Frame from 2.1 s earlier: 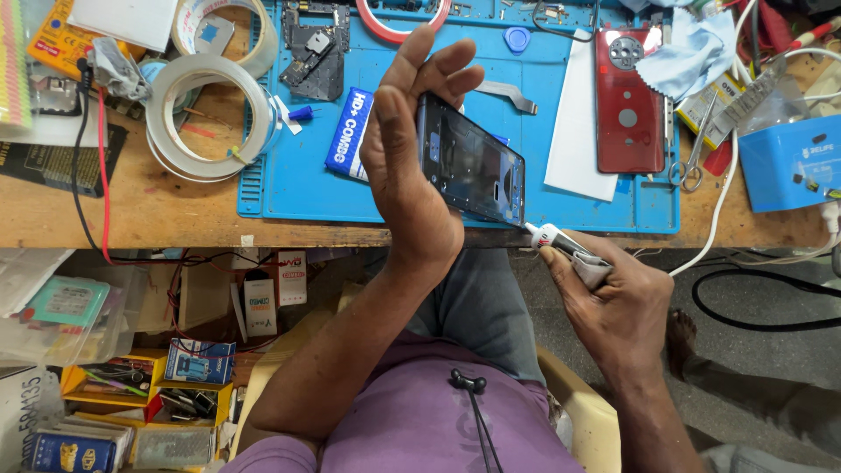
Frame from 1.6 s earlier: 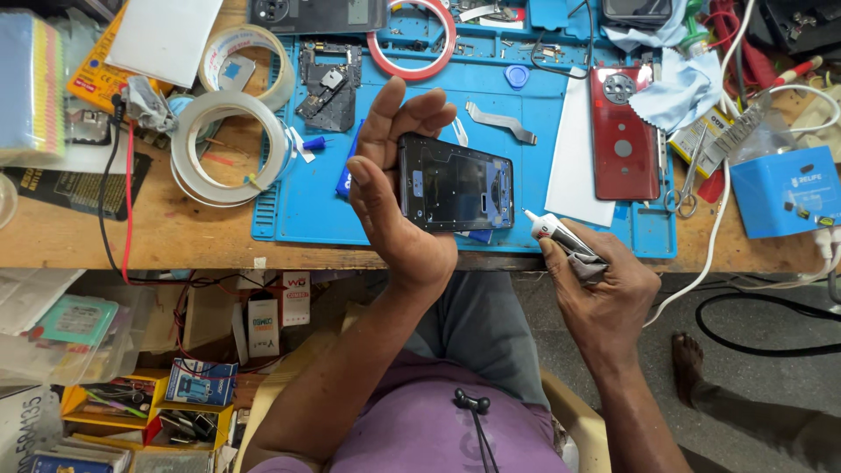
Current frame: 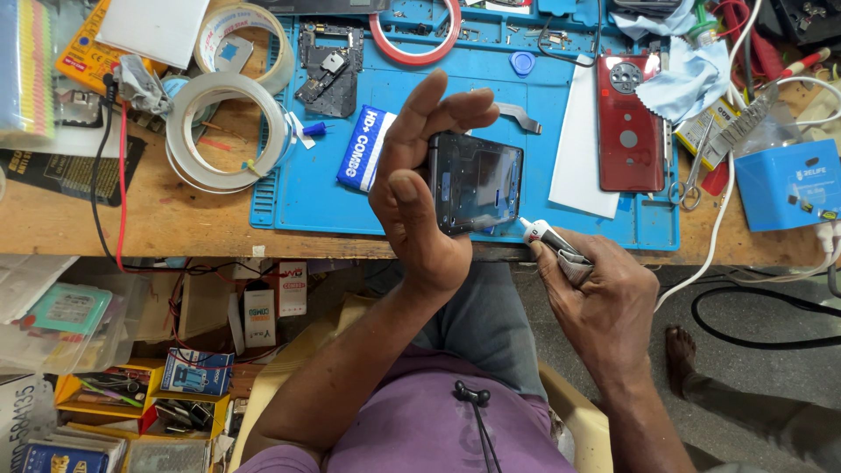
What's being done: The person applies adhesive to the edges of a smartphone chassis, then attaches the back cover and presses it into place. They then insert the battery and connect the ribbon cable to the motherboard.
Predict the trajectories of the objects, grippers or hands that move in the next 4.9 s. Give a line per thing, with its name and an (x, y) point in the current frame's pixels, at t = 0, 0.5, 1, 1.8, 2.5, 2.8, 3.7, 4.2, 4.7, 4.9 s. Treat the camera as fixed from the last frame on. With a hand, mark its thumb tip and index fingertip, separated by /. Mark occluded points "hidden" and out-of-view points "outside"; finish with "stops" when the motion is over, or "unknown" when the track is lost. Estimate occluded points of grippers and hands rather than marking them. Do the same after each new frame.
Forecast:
black smartphone chassis: (476, 183) (467, 183) (451, 163) stops
white and black glue tube: (557, 248) (585, 243) (603, 244) (575, 258) (538, 230) (532, 230) (542, 238) (517, 235) (516, 227) (514, 228)
small blue glue cap: (314, 129) (314, 129) hidden hidden (459, 206) (458, 208) (471, 219) (466, 212) (433, 203) (435, 203)
left hand: (399, 180)/(440, 94) (368, 191)/(419, 99) (347, 65)/(395, 55) (319, 116)/(329, 112) (449, 207)/(464, 194) (448, 212)/(464, 196) (456, 220)/(471, 206) (449, 216)/(452, 199) (419, 204)/(427, 198) (424, 205)/(429, 199)
right hand: (539, 248)/(552, 233) (568, 242)/(575, 230) (601, 245)/(593, 234) (564, 261)/(563, 244) (529, 233)/(526, 208) (524, 234)/(520, 210) (523, 242)/(529, 215) (511, 235)/(509, 211) stops

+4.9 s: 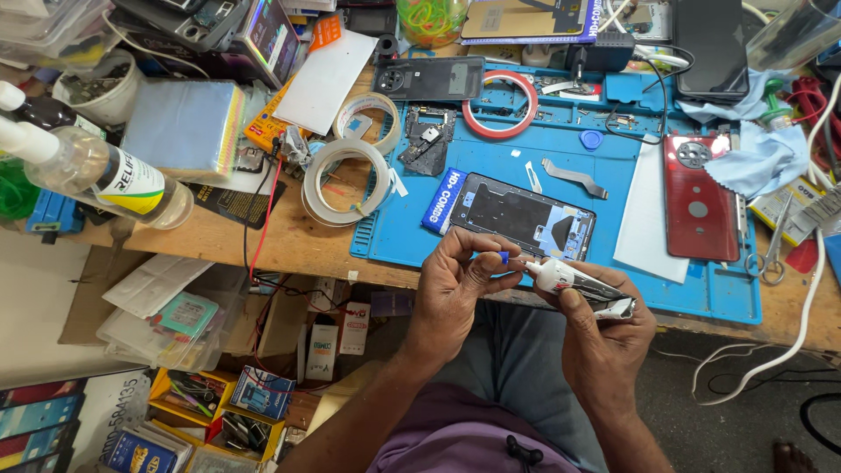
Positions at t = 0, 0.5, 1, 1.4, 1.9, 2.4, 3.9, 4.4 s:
white and black glue tube: (580, 285) (582, 289) (583, 292) (585, 296) (589, 281) (386, 154) (309, 106) (309, 106)
replacement phone display panel: (526, 17) (526, 17) (526, 17) (526, 17) (526, 17) (526, 17) (525, 17) (552, 16)
left hand: (492, 256)/(497, 253) (495, 261)/(500, 257) (496, 265)/(501, 259) (498, 270)/(504, 263) (533, 280)/(528, 273) (370, 185)/(355, 152) (456, 225)/(447, 194) (440, 213)/(429, 182)
right hand: (572, 292)/(574, 269) (574, 294)/(573, 271) (576, 298)/(575, 274) (576, 302)/(578, 277) (555, 275)/(559, 255) (619, 215)/(628, 193) (548, 62)/outside (593, 71)/(620, 9)

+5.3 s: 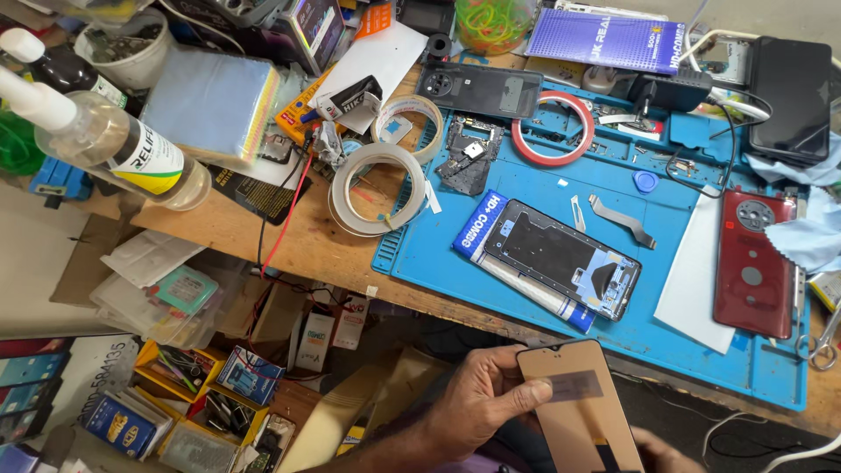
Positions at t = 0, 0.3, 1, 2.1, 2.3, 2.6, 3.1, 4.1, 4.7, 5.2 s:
black smartphone chassis: (561, 259) (561, 259) (561, 259) (556, 234) (564, 236) (583, 242) (576, 237) (579, 236) (577, 219) (576, 226)
replacement phone display panel: (581, 410) (586, 416) (789, 318) (742, 302) (715, 280) (721, 280) (638, 268) (621, 258) (611, 224) (607, 222)
left hand: (546, 386)/(556, 382) (549, 392)/(566, 383) (489, 241)/(477, 190) (449, 208)/(510, 183) (490, 219)/(529, 182) (523, 239)/(559, 187) (502, 225)/(566, 180) (503, 228)/(569, 182) (501, 230)/(574, 178) (515, 223)/(584, 172)
right hand: (636, 418)/(593, 394) (603, 386)/(559, 368) (831, 385)/(775, 291) (663, 346)/(716, 288) (651, 347)/(721, 269) (652, 351)/(700, 269) (606, 329)/(672, 250) (604, 323)/(660, 235) (592, 299)/(649, 214) (591, 288)/(640, 205)

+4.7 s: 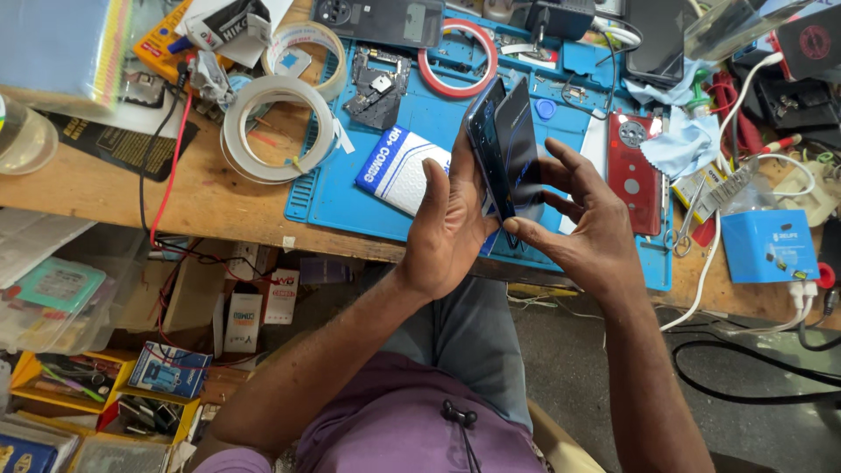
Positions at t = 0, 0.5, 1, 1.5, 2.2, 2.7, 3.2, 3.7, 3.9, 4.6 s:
black smartphone chassis: (486, 145) (489, 154) (491, 139) (489, 140) (489, 138) (483, 124) (470, 117) (475, 126) (480, 135) (492, 145)
replacement phone display panel: (518, 151) (515, 152) (523, 142) (519, 141) (517, 139) (500, 121) (475, 115) (478, 126) (480, 135) (492, 150)
left hand: (417, 166)/(483, 113) (431, 158)/(491, 107) (422, 150)/(489, 101) (425, 150)/(488, 101) (433, 156)/(491, 102) (430, 105)/(492, 76) (372, 47)/(457, 53) (426, 81)/(458, 57) (452, 103)/(461, 58) (477, 120)/(480, 85)
right hand: (508, 230)/(551, 145) (507, 221)/(543, 139) (504, 220)/(543, 133) (504, 222)/(541, 136) (500, 223)/(535, 144) (488, 195)/(522, 121) (511, 190)/(526, 123) (535, 163)/(540, 119) (515, 166)/(512, 133) (521, 164)/(528, 138)

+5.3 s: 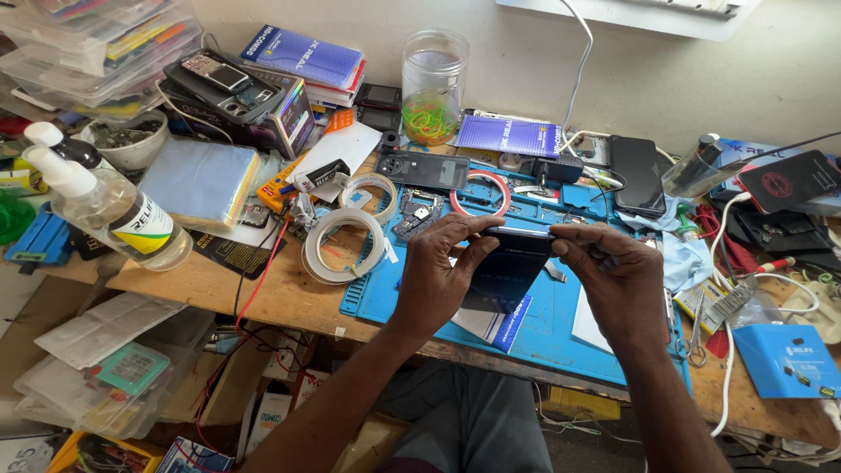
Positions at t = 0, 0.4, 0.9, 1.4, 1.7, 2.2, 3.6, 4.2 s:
black smartphone chassis: (507, 265) (505, 267) (508, 274) (509, 245) (515, 237) (510, 239) (504, 257) (506, 262)
replacement phone display panel: (507, 271) (505, 271) (508, 276) (509, 245) (515, 237) (510, 239) (504, 261) (504, 273)
left hand: (496, 243)/(504, 218) (496, 242)/(503, 221) (489, 230)/(495, 214) (470, 210)/(474, 193) (489, 281)/(487, 261) (486, 276)/(485, 260) (474, 242)/(475, 217) (501, 259)/(505, 236)
right hand: (554, 250)/(554, 230) (554, 249)/(556, 231) (552, 253)/(557, 227) (541, 288)/(537, 265) (539, 272)/(535, 255) (530, 287)/(533, 258) (531, 273)/(535, 254) (535, 263)/(541, 231)

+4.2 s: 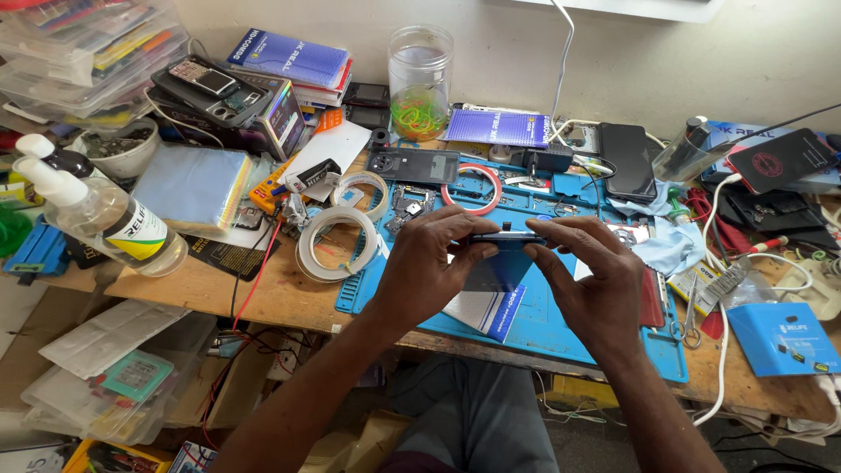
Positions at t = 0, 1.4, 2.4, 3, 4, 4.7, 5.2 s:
left hand: (494, 250)/(497, 227) (488, 225)/(494, 206) (480, 218)/(491, 205) (485, 219)/(498, 209) (490, 217)/(494, 203) (483, 215)/(484, 207) (469, 215)/(475, 205)
right hand: (528, 253)/(534, 221) (533, 230)/(536, 218) (538, 232)/(543, 212) (526, 248)/(524, 247) (554, 220)/(545, 207) (534, 225)/(533, 216) (522, 243)/(528, 230)

